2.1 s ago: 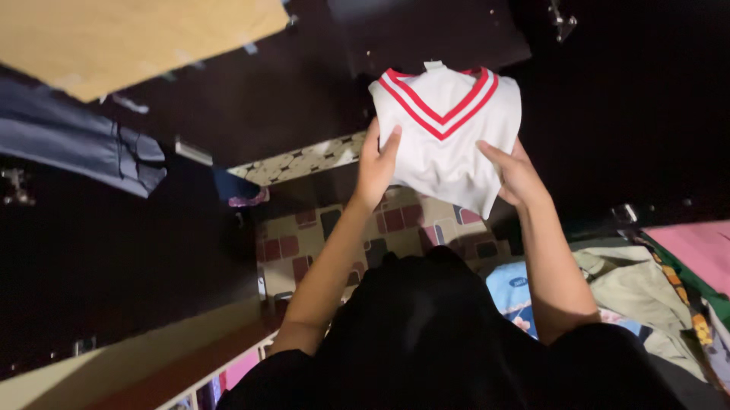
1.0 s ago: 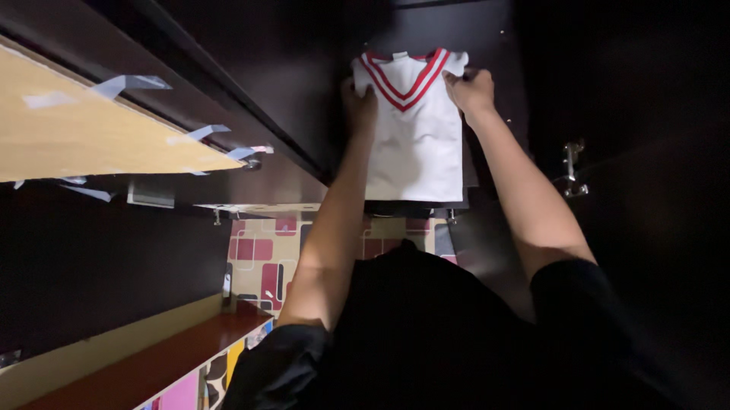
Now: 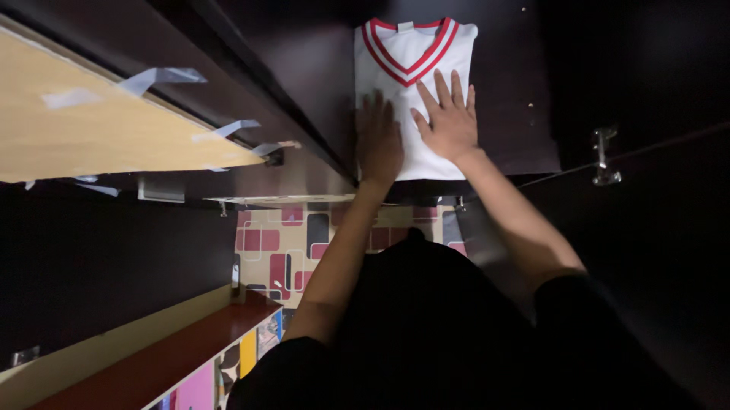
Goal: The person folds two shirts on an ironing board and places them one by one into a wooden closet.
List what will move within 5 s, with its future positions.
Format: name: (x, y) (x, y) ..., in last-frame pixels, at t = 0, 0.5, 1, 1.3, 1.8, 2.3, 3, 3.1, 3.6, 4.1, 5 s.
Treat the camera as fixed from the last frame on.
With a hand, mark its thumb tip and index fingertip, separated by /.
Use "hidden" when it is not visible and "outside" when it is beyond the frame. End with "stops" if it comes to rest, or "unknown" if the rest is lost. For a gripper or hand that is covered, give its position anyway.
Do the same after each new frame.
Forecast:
white shirt with red V-neck: (413, 100) (413, 100) (486, 99) (485, 92) (459, 38) (459, 38) (459, 38) (459, 38) (459, 38) hidden hidden
left hand: (403, 125)/(389, 100) (496, 163)/(496, 137) (517, 173)/(532, 144) (524, 167)/(536, 132) (459, 108)/(442, 80) (442, 147)/(450, 143) (517, 276)/(526, 290) (532, 297)/(541, 312) outside outside outside
right hand: (414, 114)/(419, 81) (516, 91)/(529, 60) (547, 40)/(554, 40) (544, 27)/(562, 20) (479, 72)/(497, 33) (529, 65)/(544, 35) (615, 341)/(597, 323) (621, 374)/(602, 352) outside outside outside

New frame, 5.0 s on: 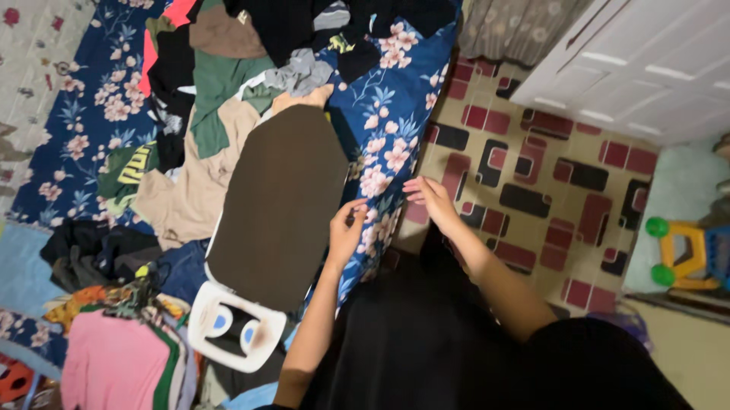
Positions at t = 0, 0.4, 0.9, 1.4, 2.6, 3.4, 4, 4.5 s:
black T-shirt with white sun logo: (279, 23) (279, 23) (279, 23) (279, 23) (370, 25) (430, 129) (437, 176) (357, 212)
left hand: (365, 209)/(366, 202) (396, 167)/(396, 161) (405, 128)/(402, 126) (401, 78)/(395, 79) (397, 75)/(406, 74) (437, 139)/(441, 139) (406, 279)/(382, 267) (329, 280)/(318, 288)
right hand: (421, 178)/(407, 184) (441, 123)/(432, 139) (438, 80)/(445, 96) (421, 50)/(426, 60) (419, 77)/(420, 85) (468, 54)/(446, 74) (458, 73)/(461, 64) (337, 149)/(333, 132)

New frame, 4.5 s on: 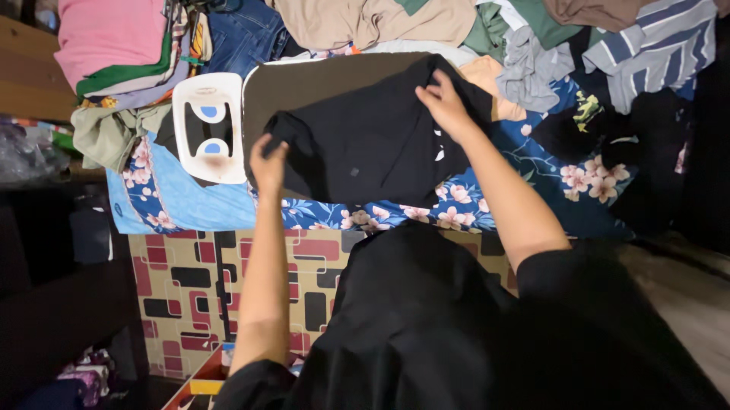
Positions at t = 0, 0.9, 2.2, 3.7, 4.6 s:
black T-shirt with white sun logo: (365, 137) (387, 137) (363, 134) (366, 74) (337, 120)
left hand: (283, 147)/(270, 138) (305, 125)/(305, 128) (256, 186)/(254, 196) (166, 26)/(178, 35) (192, 178)/(203, 175)
right hand: (422, 90)/(439, 74) (509, 77)/(517, 76) (428, 196)/(419, 189) (576, 54)/(607, 35) (476, 200)/(504, 187)

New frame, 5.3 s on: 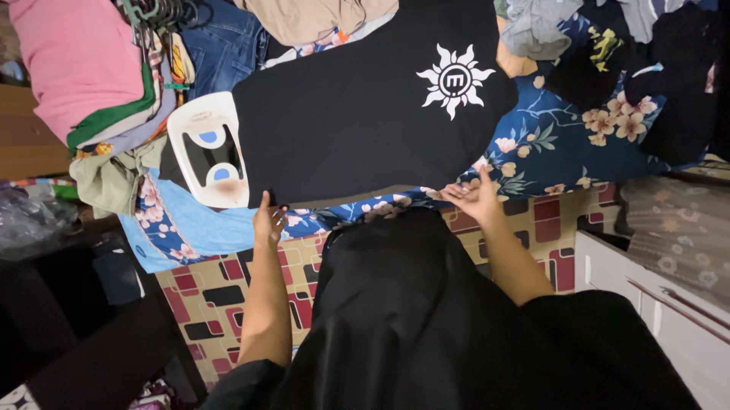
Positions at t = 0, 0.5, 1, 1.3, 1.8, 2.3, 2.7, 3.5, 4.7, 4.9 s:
black T-shirt with white sun logo: (371, 112) (372, 117) (370, 120) (373, 123) (370, 126) (374, 125) (367, 128) (373, 133) (360, 107) (362, 95)
left hand: (265, 191)/(275, 199) (268, 195)/(271, 203) (264, 196)/(269, 200) (264, 199)/(271, 201) (366, 210)/(369, 211) (448, 212)/(436, 205) (442, 218)/(442, 211) (429, 247)/(418, 253) (238, 182)/(242, 191) (230, 140)/(237, 153)
right hand: (478, 168)/(465, 172) (484, 171)/(477, 166) (494, 187)/(495, 182) (484, 194)/(475, 190) (494, 195)/(490, 191) (503, 198)/(491, 206) (465, 219)/(461, 217) (477, 232)/(472, 234) (506, 159)/(503, 160) (502, 98)/(493, 97)

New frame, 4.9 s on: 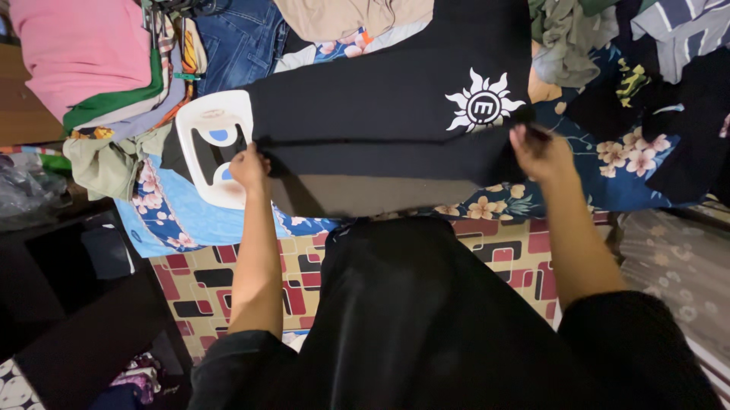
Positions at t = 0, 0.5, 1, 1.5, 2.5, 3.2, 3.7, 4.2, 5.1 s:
black T-shirt with white sun logo: (394, 108) (396, 110) (396, 108) (400, 90) (381, 111) (376, 115) (375, 118) (368, 105) (377, 109)
left hand: (251, 141)/(256, 154) (267, 151)/(250, 165) (266, 157)/(267, 170) (233, 119)/(237, 125) (241, 203)/(244, 208) (266, 173)/(263, 157) (266, 168)/(262, 163) (268, 148)/(257, 135) (344, 186)/(347, 172)
right hand: (537, 126)/(527, 124) (525, 141)/(543, 140) (519, 172)/(529, 165) (593, 108)/(591, 111) (540, 175)/(536, 175) (476, 124)/(490, 96) (474, 107)/(477, 101) (479, 66)/(483, 41) (511, 166)/(518, 158)

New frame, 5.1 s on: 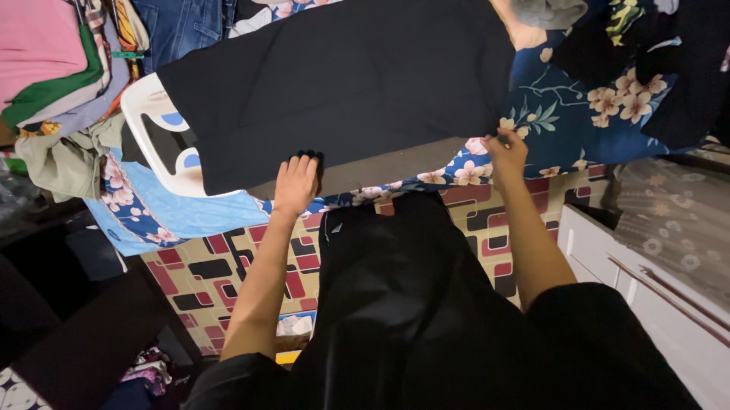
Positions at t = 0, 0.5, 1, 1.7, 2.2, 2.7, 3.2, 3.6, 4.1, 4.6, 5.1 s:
black T-shirt with white sun logo: (348, 85) (342, 86) (342, 85) (350, 89) (350, 89) (350, 89) (339, 94) (346, 103) (345, 102) (352, 105) (350, 109)
left hand: (313, 174)/(314, 159) (303, 178)/(314, 151) (304, 179)/(317, 153) (345, 146)/(340, 117) (243, 155)/(231, 132) (195, 161)/(177, 144) (224, 33)/(201, 7) (228, 45)/(213, 29) (216, 33)/(200, 25) (227, 45)/(205, 28) (181, 80)/(177, 71)
right hand: (489, 137)/(497, 128) (508, 121)/(501, 113) (498, 126)/(498, 129) (377, 118)/(369, 94) (356, 115)/(351, 86) (360, 112)/(356, 83) outside (323, 4)/(310, 3) outside outside (426, 13)/(422, 0)

